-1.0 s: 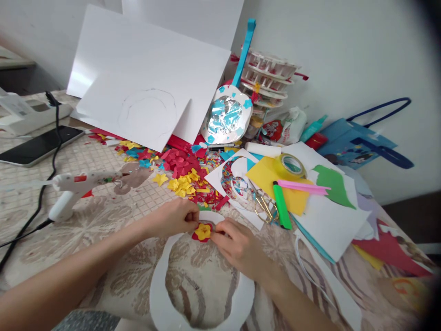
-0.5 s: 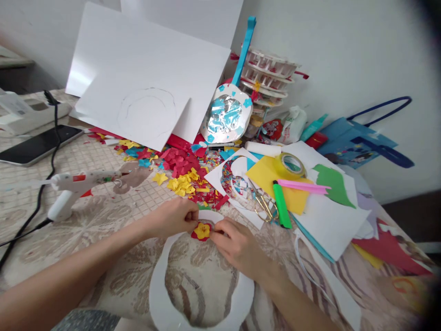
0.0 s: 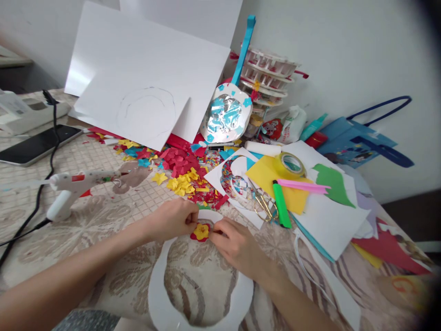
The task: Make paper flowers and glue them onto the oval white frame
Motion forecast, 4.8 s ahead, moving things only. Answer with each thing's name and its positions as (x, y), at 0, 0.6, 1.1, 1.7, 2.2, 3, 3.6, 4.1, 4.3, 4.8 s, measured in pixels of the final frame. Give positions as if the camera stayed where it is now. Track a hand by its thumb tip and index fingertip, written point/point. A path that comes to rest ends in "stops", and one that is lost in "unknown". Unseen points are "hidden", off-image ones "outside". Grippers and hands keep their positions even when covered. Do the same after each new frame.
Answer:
red and yellow paper flower: (201, 233) (200, 231) (199, 232) (196, 230) (195, 232) (193, 232) (194, 233) (193, 244) stops
left hand: (191, 224)/(190, 229) (191, 222)/(191, 226) (193, 220)/(192, 225) (195, 211)/(194, 216) (194, 219)/(196, 215) (194, 221)/(196, 215) (194, 226)/(199, 214) (195, 209)/(195, 213) (195, 210)/(195, 215) (196, 207)/(189, 213)
right hand: (216, 238)/(212, 245) (215, 236)/(212, 245) (211, 244)/(207, 243) (208, 249)/(199, 242) (219, 238)/(204, 235) (212, 251)/(194, 246) (224, 237)/(207, 233) (235, 233)/(232, 218) (236, 238)/(228, 218) (231, 229)/(218, 214)

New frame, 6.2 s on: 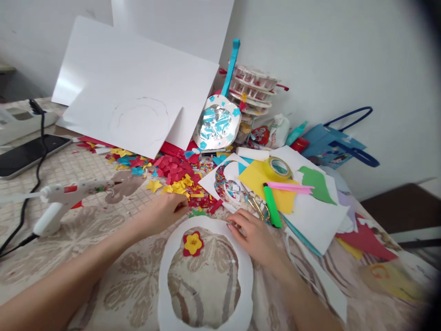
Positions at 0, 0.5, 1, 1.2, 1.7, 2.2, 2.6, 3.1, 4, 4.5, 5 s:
small green paper leaf: hidden hidden hidden hidden hidden hidden hidden hidden (195, 213) (198, 212) (202, 221)
left hand: (188, 208)/(181, 215) (188, 211)/(184, 217) (188, 209)/(182, 217) (188, 211)/(187, 216) (186, 216)/(189, 218) (185, 210)/(186, 214) (187, 211)/(187, 215) (187, 212)/(189, 216) (187, 212)/(187, 216) (189, 214)/(190, 219) (197, 226)/(199, 228)
right hand: (232, 225)/(226, 223) (228, 238)/(221, 226) (226, 229)/(222, 223) (219, 225)/(215, 226) (209, 214)/(205, 216) (205, 217)/(203, 218) (210, 212)/(205, 213) (213, 211)/(201, 208) (201, 224)/(200, 226) (205, 218)/(202, 222) (208, 224)/(204, 224)

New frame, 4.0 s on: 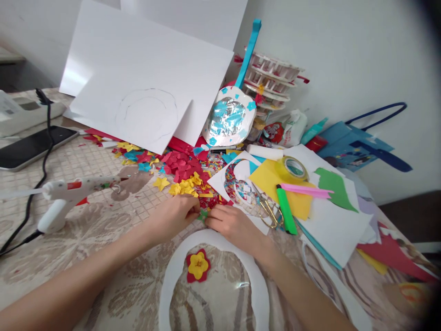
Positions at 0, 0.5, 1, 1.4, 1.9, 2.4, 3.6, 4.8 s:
white oval frame with clear film: (214, 293) (214, 293) (214, 293) (214, 293) (214, 293) (214, 293) (214, 305) (210, 311)
small green paper leaf: (204, 214) (207, 214) (213, 225) (213, 223) (212, 224) (222, 238) (230, 245) hidden
left hand: (195, 213)/(195, 218) (198, 216)/(198, 221) (207, 230)/(209, 233) (207, 225)/(209, 228) (207, 225)/(209, 228) (204, 235)/(204, 232) stops
right hand: (210, 227)/(209, 229) (215, 222)/(212, 225) (219, 229)/(214, 229) (216, 228)/(216, 226) (216, 227)/(215, 227) (227, 241)/(225, 242) (233, 246)/(229, 246) (206, 290)/(205, 302)

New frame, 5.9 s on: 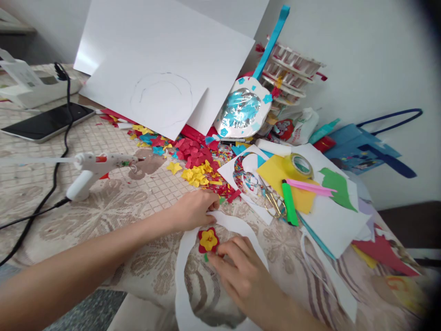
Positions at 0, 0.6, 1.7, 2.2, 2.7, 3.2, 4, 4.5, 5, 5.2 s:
white oval frame with clear film: (222, 275) (223, 270) (224, 264) stops
small green paper leaf: hidden hidden (222, 200) (221, 202) (221, 205) (223, 207) (217, 200) (217, 201) (211, 201) (218, 198)
left hand: (212, 218)/(214, 213) (214, 213)/(217, 211) (212, 196)/(213, 200) (218, 201)/(217, 206) (221, 202)/(218, 207) (226, 205)/(220, 211) (207, 200)/(204, 205) (208, 199)/(204, 206) (209, 196)/(204, 202) (213, 195)/(210, 200)
right hand: (221, 264)/(208, 259) (237, 232)/(225, 229) (230, 202)/(227, 200) (229, 204)/(223, 198) (230, 206)/(222, 206) (231, 209)/(224, 206) (224, 205)/(215, 201) (222, 203)/(217, 204) (218, 199)/(215, 204) (224, 196)/(219, 197)

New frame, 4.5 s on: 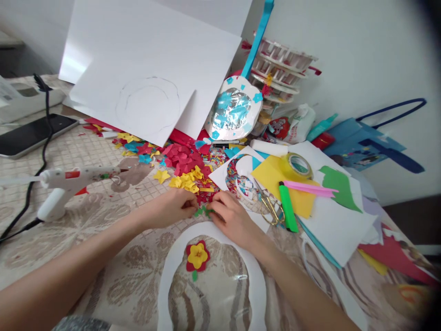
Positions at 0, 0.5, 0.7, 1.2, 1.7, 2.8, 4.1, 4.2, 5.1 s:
small green paper leaf: (207, 211) (201, 211) (206, 209) (207, 211) (212, 213) (208, 266) (208, 269) (206, 270) (189, 281)
left hand: (196, 210)/(192, 218) (198, 206)/(193, 213) (201, 206)/(198, 211) (207, 209)/(202, 214) (207, 211)/(203, 212) (201, 234)/(203, 226) (202, 233)/(204, 226) (202, 233)/(204, 225) (206, 213)/(206, 214)
right hand: (212, 213)/(207, 214) (208, 209)/(205, 214) (213, 206)/(208, 208) (210, 207)/(209, 209) (220, 215)/(216, 216) (217, 273)/(211, 271) (222, 275)/(212, 268) (220, 275)/(210, 271) (265, 261)/(252, 246)

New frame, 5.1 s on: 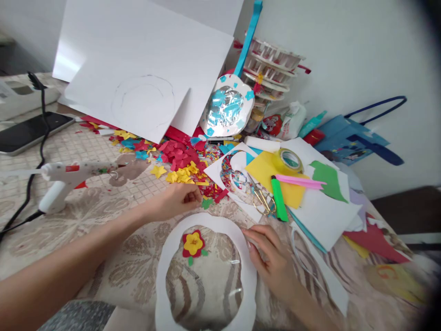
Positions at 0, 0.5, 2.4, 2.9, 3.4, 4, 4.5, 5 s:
white oval frame with clear film: (206, 275) (188, 274) (188, 274) (188, 274) (188, 274) (197, 265) (197, 261) (197, 261)
left hand: (201, 204)/(201, 205) (175, 237)/(178, 222) unknown
right hand: (255, 245)/(243, 233) (268, 275)/(260, 256) (241, 198)/(235, 199) (240, 200)/(235, 201) (234, 206)/(231, 207) (232, 210)/(230, 213) stops

